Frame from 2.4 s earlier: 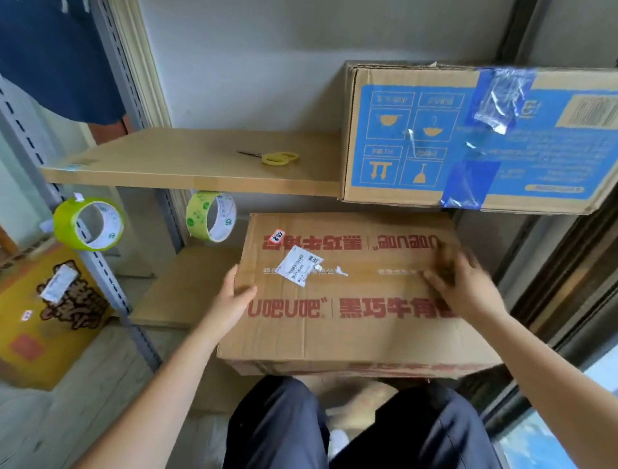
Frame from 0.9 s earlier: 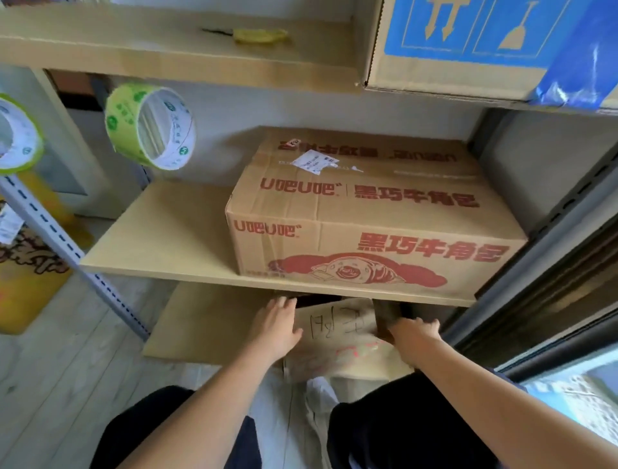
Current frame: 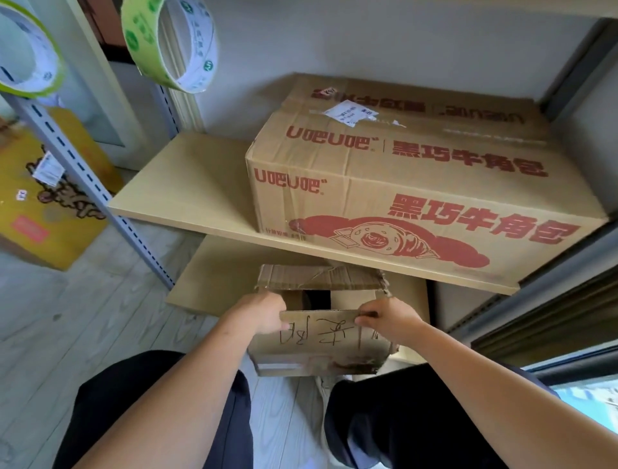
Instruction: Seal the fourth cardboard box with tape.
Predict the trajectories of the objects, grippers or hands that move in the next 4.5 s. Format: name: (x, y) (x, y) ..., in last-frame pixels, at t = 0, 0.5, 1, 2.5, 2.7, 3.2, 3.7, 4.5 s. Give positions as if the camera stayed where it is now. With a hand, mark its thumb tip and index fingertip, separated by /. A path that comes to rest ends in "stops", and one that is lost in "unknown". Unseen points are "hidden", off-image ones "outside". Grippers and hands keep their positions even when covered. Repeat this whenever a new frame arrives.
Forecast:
open cardboard box with black handwriting: (321, 324) (297, 348) (246, 468) outside outside (224, 442) stops
tape roll with green logo pattern: (171, 41) (171, 41) (171, 41) (171, 41) (171, 41) (171, 41) (157, 55) hidden
left hand: (291, 325)/(278, 322) (289, 297)/(260, 289) (245, 250)/(167, 217) outside/(422, 464) outside unknown
right hand: (355, 319)/(361, 326) (341, 294)/(339, 299) (409, 238)/(450, 277) outside/(431, 452) outside/(450, 466) outside outside/(177, 14) unknown

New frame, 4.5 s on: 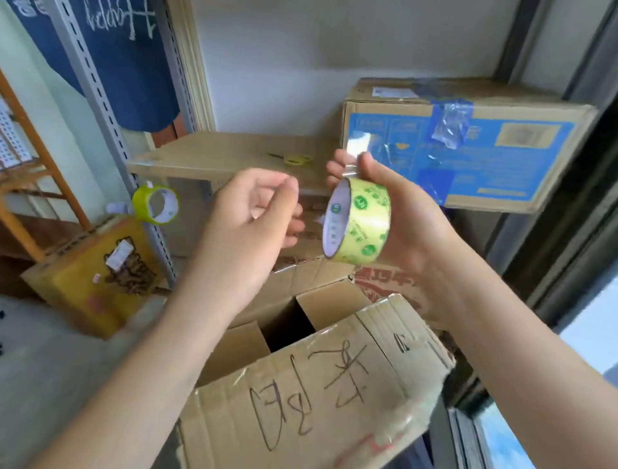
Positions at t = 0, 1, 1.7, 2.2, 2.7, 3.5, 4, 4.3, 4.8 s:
open cardboard box with black handwriting: (309, 372) (286, 373) (296, 375) (302, 385) (309, 396) (307, 396) (314, 391) (310, 393) (315, 401)
tape roll with green logo pattern: (356, 221) (451, 359) (455, 366) (470, 397) (484, 423) (477, 427) (454, 404) (446, 399) outside
left hand: (295, 180)/(299, 186) (374, 304)/(371, 325) (369, 325)/(385, 316) unknown
right hand: (357, 163)/(333, 164) (391, 297)/(388, 301) (373, 298)/(378, 305) unknown

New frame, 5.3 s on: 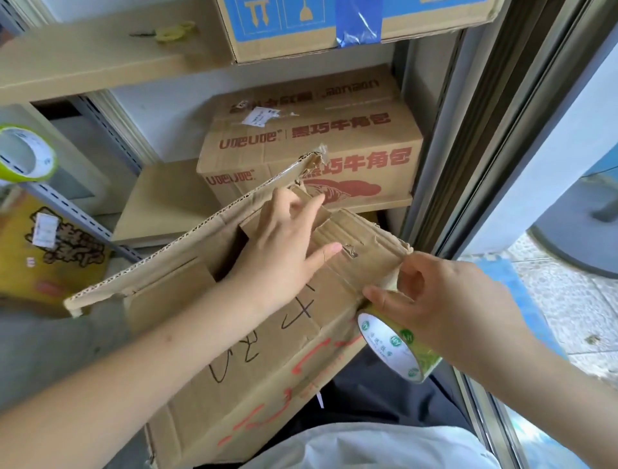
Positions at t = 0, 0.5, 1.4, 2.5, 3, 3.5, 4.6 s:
open cardboard box with black handwriting: (251, 324) (247, 313) hidden (285, 361) stops
tape roll with green logo pattern: (398, 343) (403, 331) hidden (427, 319) (458, 352) hidden hidden
yellow-handled scissors: (168, 33) (168, 33) (147, 29) (404, 210) (361, 235) hidden hidden
left hand: (339, 244)/(323, 196) (379, 282)/(351, 225) (65, 88)/(81, 79) (467, 342)/(404, 321) (475, 336)/(450, 315) unknown
right hand: (365, 288)/(417, 296) (401, 264)/(410, 299) (158, 20)/(169, 20) (405, 249)/(403, 237) (380, 259)/(377, 232) unknown

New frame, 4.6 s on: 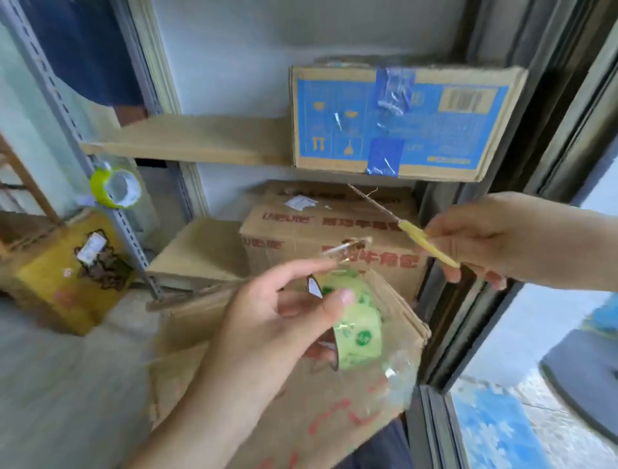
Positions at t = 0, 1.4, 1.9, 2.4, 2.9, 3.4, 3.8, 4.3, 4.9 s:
open cardboard box with black handwriting: (304, 382) (304, 382) (304, 382) (304, 382) (275, 367) (267, 313) (269, 385) (256, 372) (258, 349)

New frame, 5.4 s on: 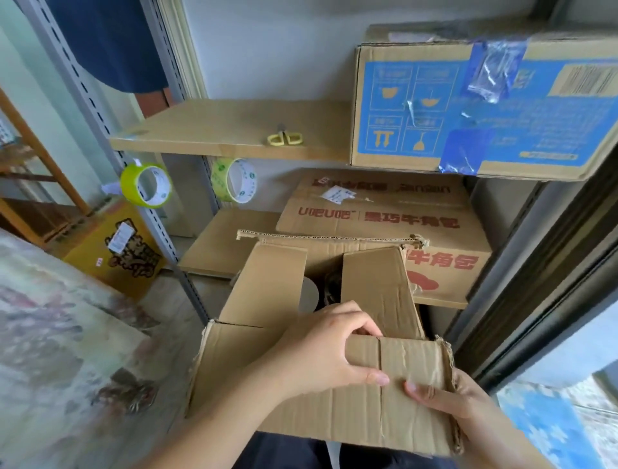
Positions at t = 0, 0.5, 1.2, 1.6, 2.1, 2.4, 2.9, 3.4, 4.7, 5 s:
open cardboard box with black handwriting: (323, 338) (237, 276) (237, 276) (237, 276) (237, 276) (237, 276) (237, 276) (293, 397) (298, 416) (299, 418)
tape roll with green logo pattern: (234, 180) (234, 180) (234, 180) (228, 185) (222, 152) (256, 197) (408, 432) outside outside outside
left hand: (393, 380)/(381, 337) (389, 415)/(384, 384) (167, 144)/(175, 155) (231, 153)/(235, 161) (228, 118)/(233, 124) (265, 148)/(271, 163) (423, 410)/(442, 376) outside/(388, 423) (423, 451)/(378, 411) (422, 453)/(400, 437)
right hand: (408, 402)/(391, 362) (435, 348)/(485, 399) (211, 134)/(211, 147) (230, 127)/(229, 133) (221, 107)/(223, 123) (265, 102)/(267, 106) (425, 334)/(411, 325) outside (395, 430)/(369, 377) (394, 423)/(383, 380)

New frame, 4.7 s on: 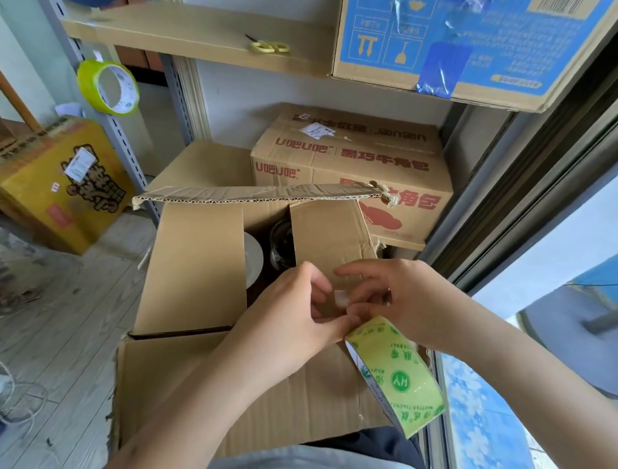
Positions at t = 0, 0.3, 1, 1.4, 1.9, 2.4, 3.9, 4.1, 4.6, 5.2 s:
open cardboard box with black handwriting: (261, 314) (261, 314) (271, 303) (278, 288) (278, 285) (295, 271) (291, 222) (291, 222) (291, 222) (302, 234)
tape roll with green logo pattern: (394, 375) (396, 368) (401, 337) (406, 462) outside outside hidden hidden hidden (390, 298)
yellow-handled scissors: (267, 45) (267, 45) (267, 45) (267, 45) (267, 45) (267, 45) (267, 45) (267, 45) (247, 38) (399, 183)
left hand: (367, 314)/(332, 290) (365, 316)/(349, 306) (353, 303)/(368, 308) (377, 300)/(379, 294) (333, 419)/(387, 328) (351, 378)/(415, 316) (349, 177)/(348, 187) (254, 86)/(265, 91) (280, 114)/(290, 115) (315, 270)/(346, 245)
right hand: (345, 309)/(328, 269) (346, 303)/(340, 271) (458, 271)/(406, 328) (418, 425)/outside (419, 439)/outside (422, 438)/outside (445, 242)/(440, 282) (342, 86)/(345, 111) (263, 36)/(268, 37) (383, 204)/(377, 208)

